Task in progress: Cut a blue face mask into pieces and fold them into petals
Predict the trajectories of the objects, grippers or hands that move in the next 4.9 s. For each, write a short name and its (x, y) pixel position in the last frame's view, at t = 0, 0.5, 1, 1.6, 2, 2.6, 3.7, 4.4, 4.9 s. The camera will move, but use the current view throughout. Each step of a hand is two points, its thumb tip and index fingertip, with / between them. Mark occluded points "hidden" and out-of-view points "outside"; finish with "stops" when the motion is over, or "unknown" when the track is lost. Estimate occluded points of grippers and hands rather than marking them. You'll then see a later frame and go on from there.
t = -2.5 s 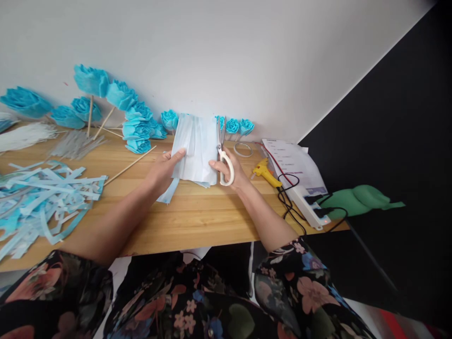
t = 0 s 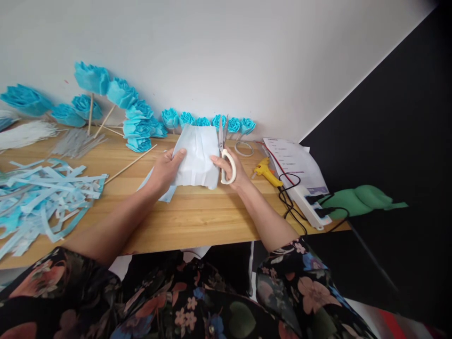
white-handled scissors: (224, 153) (230, 150) (226, 151) (227, 149) (220, 154) (239, 144) (218, 156) (217, 158) (212, 162)
pleated blue face mask sheet: (197, 156) (199, 166) (197, 158) (196, 171) (201, 187) (213, 182) (194, 158) (172, 139) (180, 148)
right hand: (212, 157)/(212, 149) (217, 154)/(217, 146) (214, 155)/(214, 151) (219, 149)/(213, 146) (217, 161)/(208, 152) (227, 151)/(224, 141) (206, 166)/(206, 153) (204, 166)/(205, 151) (200, 173)/(201, 158)

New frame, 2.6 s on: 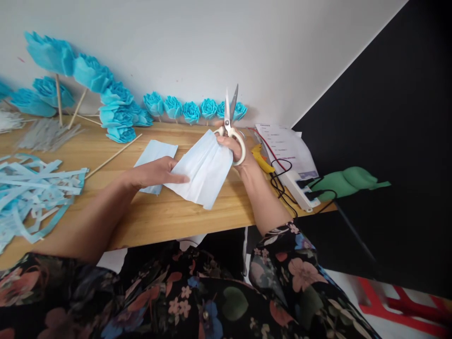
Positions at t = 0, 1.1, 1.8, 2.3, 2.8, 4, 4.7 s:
white-handled scissors: (229, 129) (207, 143) (206, 145) (201, 150) (205, 144) (194, 157) (194, 157)
pleated blue face mask sheet: (203, 170) (182, 146) (156, 126) (165, 135) (155, 129) (109, 103) (132, 112)
left hand: (189, 182)/(189, 180) (185, 147)/(189, 144) (170, 135)/(170, 128) (180, 143)/(181, 138) (172, 140)/(169, 134) (148, 123)/(142, 122) (162, 129)/(161, 131)
right hand: (216, 137)/(214, 126) (195, 154)/(194, 140) (192, 154)/(194, 139) (189, 162)/(189, 146) (192, 153)/(194, 140) (185, 160)/(179, 157) (181, 162)/(178, 156)

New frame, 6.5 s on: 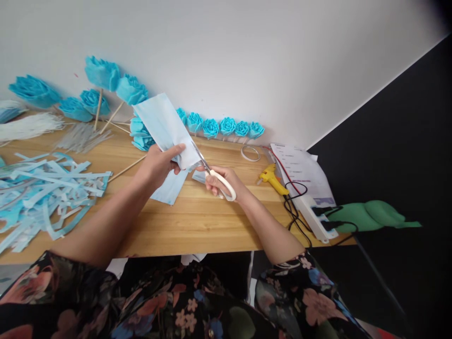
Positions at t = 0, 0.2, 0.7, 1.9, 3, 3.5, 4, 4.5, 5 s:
pleated blue face mask sheet: (167, 131) (166, 131) (165, 131) (178, 139) (178, 138) (178, 138) (171, 135) (178, 141) (180, 143)
left hand: (188, 146)/(185, 150) (188, 146)/(184, 149) (187, 146)/(184, 149) (200, 156)/(195, 155) (198, 155)/(194, 156) (198, 155)/(193, 156) (190, 149)/(187, 150) (196, 154)/(193, 154) (198, 155)/(196, 155)
right hand: (201, 178)/(196, 169) (201, 177)/(196, 169) (202, 176)/(198, 172) (204, 175)/(207, 152) stops

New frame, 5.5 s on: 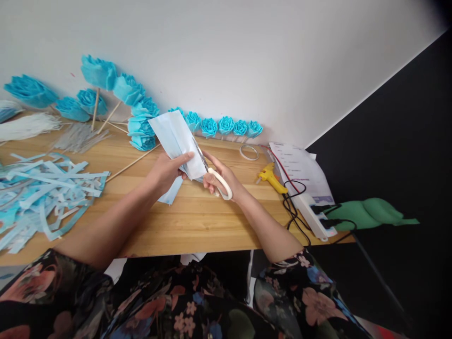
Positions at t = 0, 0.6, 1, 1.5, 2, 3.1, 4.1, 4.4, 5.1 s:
pleated blue face mask sheet: (178, 143) (177, 142) (179, 141) (178, 147) (180, 148) (186, 155) stops
left hand: (197, 154)/(193, 153) (197, 154)/(193, 152) (191, 149)/(188, 148) (189, 150)/(184, 147) (189, 147)/(187, 148) (197, 157)/(193, 154) (194, 154)/(189, 158) stops

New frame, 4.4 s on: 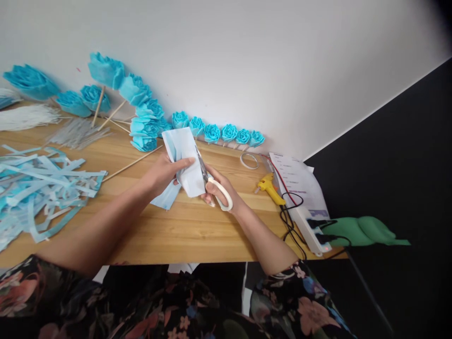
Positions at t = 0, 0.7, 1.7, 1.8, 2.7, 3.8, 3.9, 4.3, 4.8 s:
pleated blue face mask sheet: (184, 161) (185, 161) (184, 161) (183, 161) (189, 169) (190, 167) (190, 167) (187, 167) (191, 171)
left hand: (196, 160)/(191, 162) (196, 160)/(191, 162) (191, 153)/(186, 151) (191, 154)/(187, 151) (197, 161)/(194, 160) (196, 159)/(195, 158) (196, 159)/(195, 158) (194, 156)/(192, 155) (200, 163)/(197, 163)

